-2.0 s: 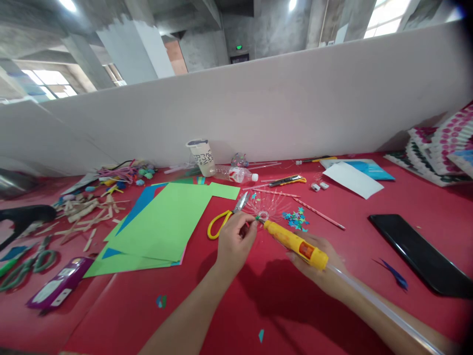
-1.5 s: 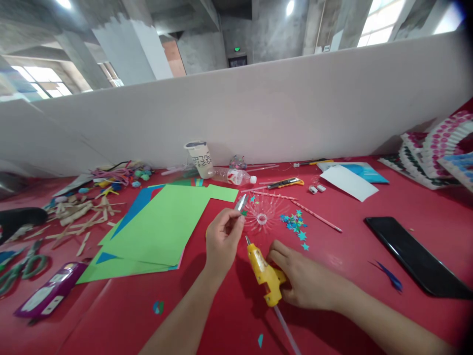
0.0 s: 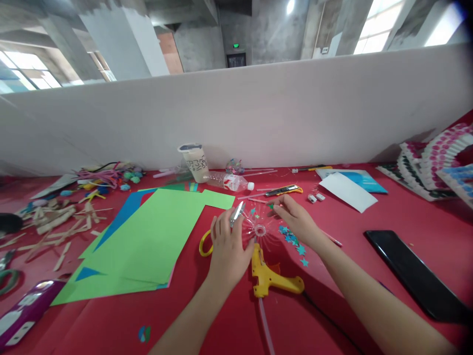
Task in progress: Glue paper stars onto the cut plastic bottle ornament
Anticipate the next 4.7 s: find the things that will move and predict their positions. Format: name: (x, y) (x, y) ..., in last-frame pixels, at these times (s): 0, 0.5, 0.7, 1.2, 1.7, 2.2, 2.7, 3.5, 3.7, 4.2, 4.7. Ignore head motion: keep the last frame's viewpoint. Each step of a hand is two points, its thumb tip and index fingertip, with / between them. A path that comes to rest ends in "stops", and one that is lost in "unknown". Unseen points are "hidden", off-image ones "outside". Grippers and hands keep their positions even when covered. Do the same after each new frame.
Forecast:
yellow hot glue gun: (267, 276) (267, 276) (267, 274) (305, 289) (345, 274) (319, 253) stops
clear cut plastic bottle ornament: (260, 228) (260, 228) (260, 228) (260, 228) (260, 228) (262, 225) (263, 229) (266, 271) (267, 271) (268, 275) (270, 276)
green paper star: (272, 205) (280, 205) (288, 201) (309, 212) (311, 213) (277, 206) (279, 216) (284, 256) (284, 257) (283, 262) (290, 260)
left hand: (248, 236)/(246, 218) (254, 246)/(256, 243) (283, 325)/(278, 277) (300, 348)/(314, 330) (336, 309)/(343, 299) (265, 232)/(264, 220) (252, 234)/(258, 233) (255, 262)/(257, 258) (257, 268)/(259, 263) (263, 273)/(258, 274) (259, 278)/(255, 264)
right hand: (274, 206)/(277, 210) (284, 206)/(286, 210) (291, 201)/(292, 204) (315, 214)/(315, 216) (316, 215)/(315, 216) (279, 203)/(284, 207) (279, 214)/(286, 218) (289, 256)/(291, 261) (291, 256)/(291, 260) (289, 262)/(289, 267) (298, 264)/(297, 264)

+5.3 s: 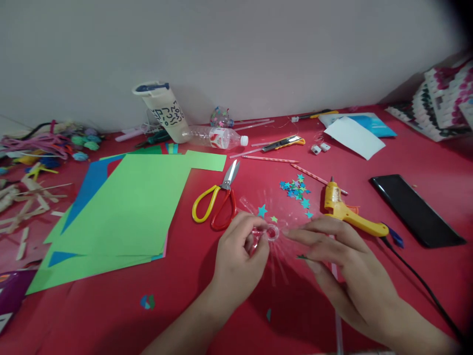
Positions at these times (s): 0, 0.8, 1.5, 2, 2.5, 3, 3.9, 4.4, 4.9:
clear cut plastic bottle ornament: (272, 233) (279, 237) (285, 238) (284, 237) (283, 236) (282, 231) (282, 232) (281, 232) (280, 228)
green paper star: (302, 257) (294, 252) (297, 254) (292, 254) (291, 254) (304, 245) (310, 263) (304, 261) (299, 259)
left hand: (263, 237)/(270, 234) (271, 238)/(273, 236) (279, 241)/(282, 243) (281, 242)/(286, 246) (279, 240)/(284, 243) (278, 238)/(279, 243) (276, 240)/(278, 238) (277, 238)/(282, 242) (275, 238)/(282, 239)
right hand: (309, 258)/(301, 260) (301, 256)/(294, 259) (306, 258)/(296, 257) (303, 261)/(292, 257) (301, 261)/(290, 257) (308, 250)/(302, 249) (323, 270)/(314, 273) (303, 266)/(293, 265) (310, 263)/(301, 265)

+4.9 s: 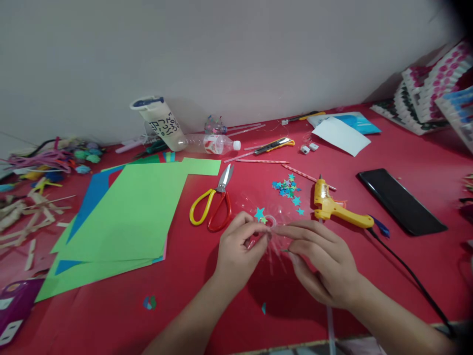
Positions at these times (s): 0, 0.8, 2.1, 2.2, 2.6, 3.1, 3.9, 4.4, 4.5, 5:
green paper star: (285, 251) (278, 251) (272, 231) (272, 230) (272, 230) (272, 230) (269, 231) (269, 221) (268, 219) (272, 210)
left hand: (266, 234)/(272, 235) (264, 235)/(266, 241) (267, 238)/(271, 241) (268, 238)/(271, 240) (268, 237)/(273, 241) (269, 236)/(275, 236) (269, 238)/(273, 239) (265, 235)/(268, 229) (261, 232)/(262, 219) (257, 232)/(259, 215)
right hand: (296, 255)/(286, 256) (288, 258)/(278, 254) (278, 227)/(277, 233) (278, 226)/(278, 233) (277, 226)/(280, 235) (277, 227)/(274, 229) (273, 226)/(273, 232) (280, 218)/(272, 219) (281, 216)/(272, 219) (291, 213)/(281, 210)

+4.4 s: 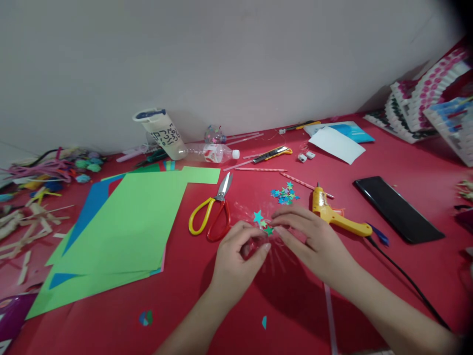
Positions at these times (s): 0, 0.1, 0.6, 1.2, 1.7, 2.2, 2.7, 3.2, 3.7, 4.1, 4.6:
clear cut plastic bottle ornament: (266, 234) (266, 229) (266, 228) (265, 225) (266, 225) (264, 227) (264, 224) (260, 228) stops
green paper star: (269, 231) (268, 229) (272, 220) (267, 217) (267, 217) (269, 229) (266, 215) (258, 218) (254, 217) stops
blue paper star: (296, 209) (296, 209) (296, 209) (296, 209) (296, 209) (296, 209) (296, 209) (296, 209) (296, 209) (295, 208) (287, 220)
left hand: (265, 245)/(268, 239) (261, 242)/(262, 228) (257, 242)/(258, 225) (245, 237)/(247, 220) (261, 248)/(253, 213) (242, 231)/(231, 205) (264, 258)/(256, 219) (234, 234)/(249, 227) (258, 244)/(252, 217) (254, 254)/(256, 234) (271, 274)/(283, 270)
right hand: (280, 228)/(271, 229) (281, 226)/(272, 228) (291, 222)/(280, 219) (301, 215)/(292, 210) (291, 219)/(284, 203) (290, 228)/(285, 215) (303, 213)/(294, 203) (281, 234)/(273, 235) (295, 230)/(285, 226) (298, 207)/(299, 205) (298, 205)/(297, 209)

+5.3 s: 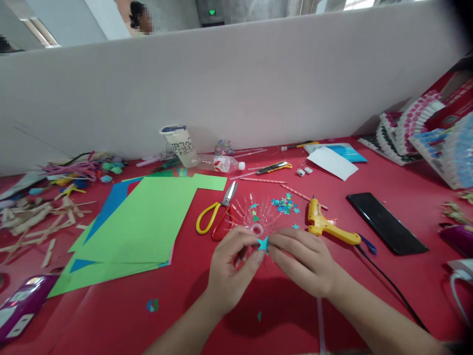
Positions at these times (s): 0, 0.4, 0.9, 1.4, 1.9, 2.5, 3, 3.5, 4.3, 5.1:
blue paper star: (263, 245) (258, 245) (256, 243) (262, 245) (263, 242) (263, 242) (263, 243) (262, 243) (261, 242) (251, 228)
left hand: (260, 251)/(265, 252) (253, 250)/(258, 252) (250, 249)/(256, 246) (256, 252)/(261, 248) (256, 249)/(262, 244) (257, 250)/(263, 245) (257, 251)/(263, 246) (256, 251)/(263, 246) (254, 249)/(262, 244) (247, 230)/(249, 234)
right hand: (278, 259)/(269, 261) (299, 215)/(291, 212) (271, 219)/(263, 218) (271, 227)/(262, 223) (268, 231)/(261, 224) (270, 229)/(265, 230) (270, 230)/(263, 219) (272, 224)/(267, 221) (268, 227)/(261, 215) (333, 229)/(324, 225)

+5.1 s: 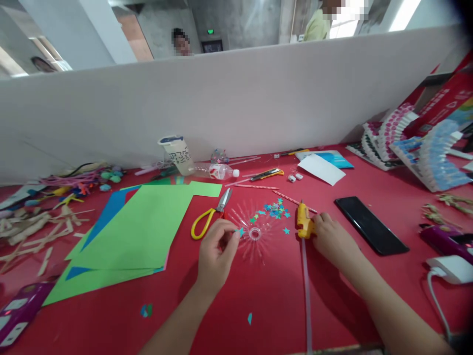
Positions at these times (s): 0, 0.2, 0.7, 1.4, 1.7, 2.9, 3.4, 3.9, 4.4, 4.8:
yellow hot glue gun: (305, 223) (315, 212) (314, 232) (327, 186) (320, 188) (329, 186) (326, 187) (320, 190) (311, 195) (312, 193)
clear cut plastic bottle ornament: (254, 234) (254, 234) (254, 234) (254, 234) (254, 234) (254, 234) (254, 234) (243, 201) (255, 217) (257, 215)
green paper star: (253, 221) (253, 221) (253, 221) (253, 221) (253, 221) hidden hidden hidden (252, 207) (253, 207)
blue paper star: (241, 232) (241, 224) (261, 224) (300, 260) (299, 255) (298, 239) stops
left hand: (237, 233)/(239, 237) (238, 224)/(237, 227) (259, 227)/(257, 228) (295, 270)/(297, 277) (302, 262)/(308, 262) (279, 225)/(281, 220) (268, 221)/(266, 227) (242, 210)/(230, 194) (244, 225)/(237, 210) (217, 215)/(214, 201)
right hand: (322, 232)/(314, 228) (315, 220)/(316, 215) (293, 241)/(294, 240) (311, 195)/(318, 205) (306, 192)/(309, 197) (314, 192)/(322, 197) (314, 194)/(322, 199) (308, 196)/(315, 200) (301, 200)/(311, 205) (303, 199)/(312, 203)

